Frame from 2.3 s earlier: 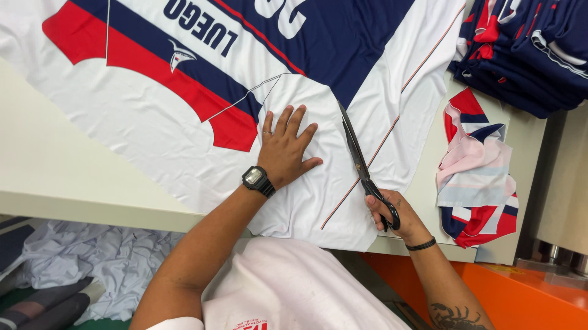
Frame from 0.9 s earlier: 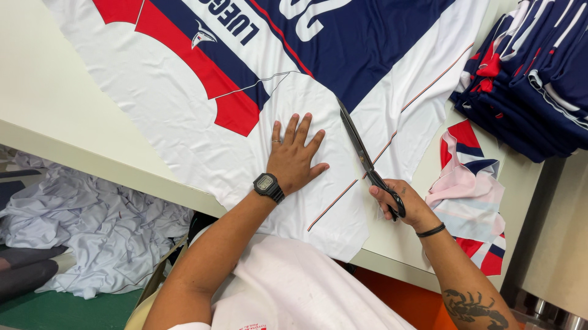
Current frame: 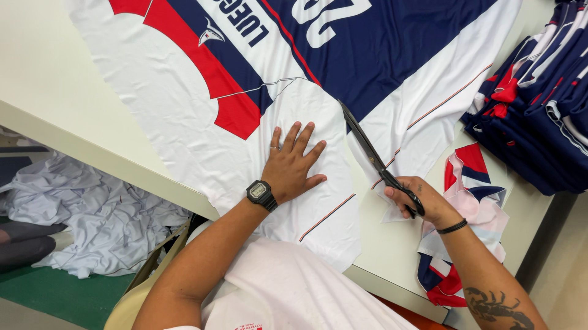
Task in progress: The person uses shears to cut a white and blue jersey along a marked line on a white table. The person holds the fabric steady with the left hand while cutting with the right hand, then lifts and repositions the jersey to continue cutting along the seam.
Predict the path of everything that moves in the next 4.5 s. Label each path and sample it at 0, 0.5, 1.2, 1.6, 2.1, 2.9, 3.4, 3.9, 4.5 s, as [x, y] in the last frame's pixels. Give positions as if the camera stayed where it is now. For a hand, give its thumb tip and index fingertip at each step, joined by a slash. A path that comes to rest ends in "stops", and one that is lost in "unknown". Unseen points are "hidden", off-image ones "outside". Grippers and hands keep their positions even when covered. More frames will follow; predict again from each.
black-handled tailor's shears: [381, 168] [396, 150] [401, 143] [398, 139] [398, 138] [394, 134] [387, 127] [383, 126] [381, 123]
navy, white and red jersey printed LUEGO 262301: [308, 60] [316, 58] [323, 54] [318, 54] [318, 53] [317, 47] [317, 43] [314, 39] [315, 38]
right hand: [382, 190]/[392, 200] [407, 173]/[416, 179] [413, 165]/[424, 168] [412, 157]/[423, 162] [410, 159]/[424, 162] [403, 155]/[413, 160] [397, 145]/[411, 150] [396, 140]/[408, 149] [393, 144]/[407, 148]

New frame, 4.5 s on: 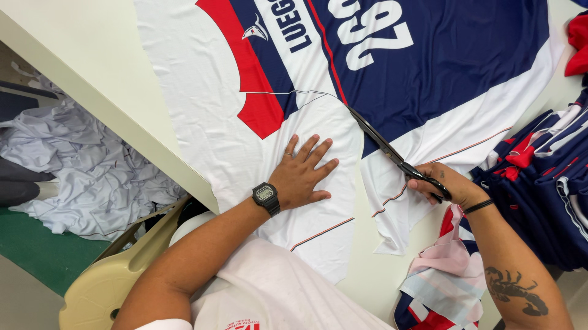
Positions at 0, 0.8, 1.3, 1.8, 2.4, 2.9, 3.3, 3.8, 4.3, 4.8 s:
black-handled tailor's shears: [398, 160] [399, 150] [395, 144] [392, 135] [400, 124] [416, 126] [419, 64] [395, 90] [352, 108] [514, 15]
navy, white and red jersey printed LUEGO 262301: [354, 66] [349, 60] [346, 46] [347, 41] [350, 33] [348, 4] outside outside outside outside
left hand: [330, 197]/[337, 162] [329, 196]/[335, 161] [327, 195]/[333, 159] [326, 194]/[332, 159] [329, 193]/[335, 156] [326, 183]/[332, 146] [223, 55]/[195, 29] outside outside [261, 81]/[238, 32]
right hand: [405, 184]/[417, 191] [407, 169]/[417, 175] [406, 163]/[415, 170] [406, 156]/[415, 160] [414, 147]/[422, 147] [429, 154]/[431, 150] [396, 95]/[420, 91] [376, 118]/[403, 119] [328, 137]/[357, 132] [481, 48]/[511, 48]

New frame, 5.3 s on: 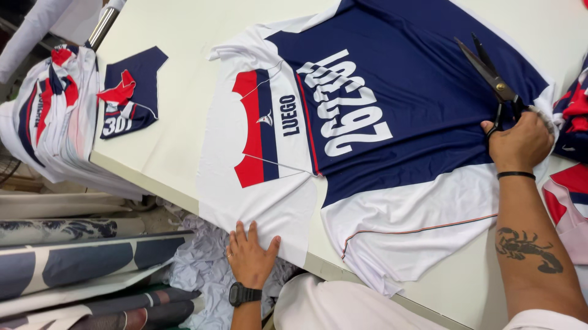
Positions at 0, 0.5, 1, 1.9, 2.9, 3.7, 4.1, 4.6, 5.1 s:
black-handled tailor's shears: [499, 85] [339, 93] [375, 37] [405, 197] [356, 240] [352, 238] stops
navy, white and red jersey printed LUEGO 262301: [358, 124] [352, 154] [366, 123] [333, 139] [317, 159] [318, 165] [317, 163] stops
left hand: [277, 238]/[252, 224] [259, 223]/[240, 214] [233, 232]/[208, 222] [251, 237]/[235, 217] [263, 248]/[229, 232] stops
right hand: [485, 129]/[516, 128] [355, 118]/[362, 98] [381, 69]/[401, 55] [407, 233]/[432, 215] [377, 265]/[395, 270] [365, 260]/[385, 265] [364, 260]/[383, 262] [360, 255]/[382, 258] [362, 254]/[383, 257]

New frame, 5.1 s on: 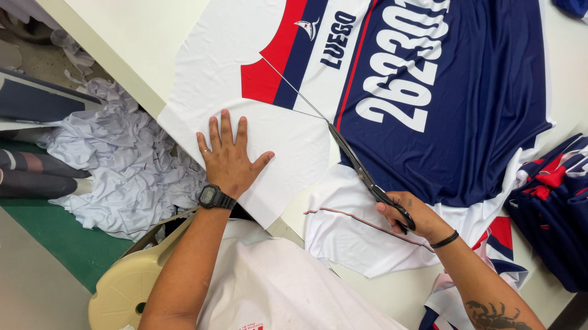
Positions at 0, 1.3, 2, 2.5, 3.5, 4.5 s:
black-handled tailor's shears: [369, 182] [434, 189] [350, 153] [335, 136] [320, 127] [310, 122]
navy, white and red jersey printed LUEGO 262301: [390, 82] [406, 85] [355, 54] [338, 52] [339, 42] [330, 40]
left hand: [271, 155]/[240, 118] [289, 50]/[258, 19] [232, 136]/[185, 110] [240, 146]/[197, 115] stops
right hand: [375, 205]/[390, 216] [424, 216]/[456, 208] [362, 178]/[379, 187] [343, 161]/[361, 165] [334, 145]/[357, 160] [317, 140]/[341, 153]

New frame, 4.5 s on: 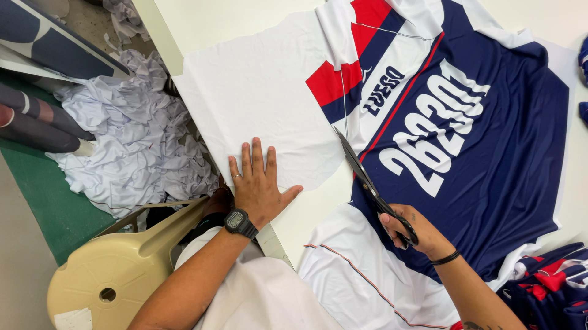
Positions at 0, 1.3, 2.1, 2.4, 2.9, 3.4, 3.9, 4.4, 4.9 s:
black-handled tailor's shears: [372, 192] [363, 172] [359, 171] [359, 173] [354, 161] [353, 160] [348, 148] [347, 143] [346, 138]
right hand: [378, 213]/[390, 228] [373, 194]/[383, 211] [365, 193]/[382, 212] [362, 196]/[379, 210] [362, 175]/[370, 196] [358, 176]/[371, 194] [356, 159]/[363, 179] [356, 154]/[363, 175] [355, 151]/[363, 171]

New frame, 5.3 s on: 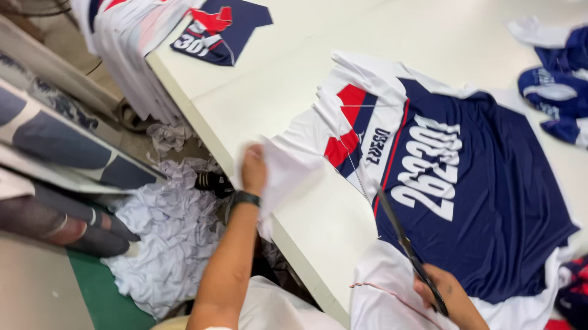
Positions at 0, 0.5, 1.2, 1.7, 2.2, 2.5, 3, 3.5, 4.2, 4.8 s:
black-handled tailor's shears: [409, 249] [297, 271] [287, 218] [288, 214] [287, 217] [286, 218] [294, 194] [295, 199] [298, 163] [213, 207]
navy, white and red jersey printed LUEGO 262301: [423, 170] [424, 170] [389, 173] [395, 170] [395, 171] [394, 167] [390, 158] [391, 157] [396, 164] [344, 139]
left hand: [269, 150]/[257, 142] [278, 168]/[292, 145] [269, 179]/[278, 154] [269, 178]/[278, 152] [269, 178]/[278, 152] [268, 178]/[278, 153] [269, 178]/[277, 153] [269, 178]/[278, 152] [256, 169]/[263, 164] [257, 142]/[277, 136]
right hand: [413, 284]/[419, 290] [288, 300]/[283, 307] [274, 231]/[269, 251] [277, 224]/[270, 245] [273, 226]/[269, 249] [270, 229]/[268, 250] [288, 205]/[278, 227] [285, 216]/[278, 234] [285, 191]/[317, 187] [173, 211]/[168, 221]

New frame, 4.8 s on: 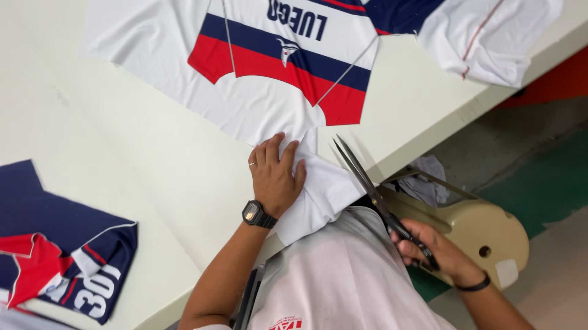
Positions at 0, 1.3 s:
black-handled tailor's shears: [379, 202] [337, 192]
navy, white and red jersey printed LUEGO 262301: [294, 46] [265, 70]
left hand: [302, 163]/[293, 139] [318, 159]/[304, 128]
right hand: [398, 241]/[395, 240] [336, 220]/[339, 230]

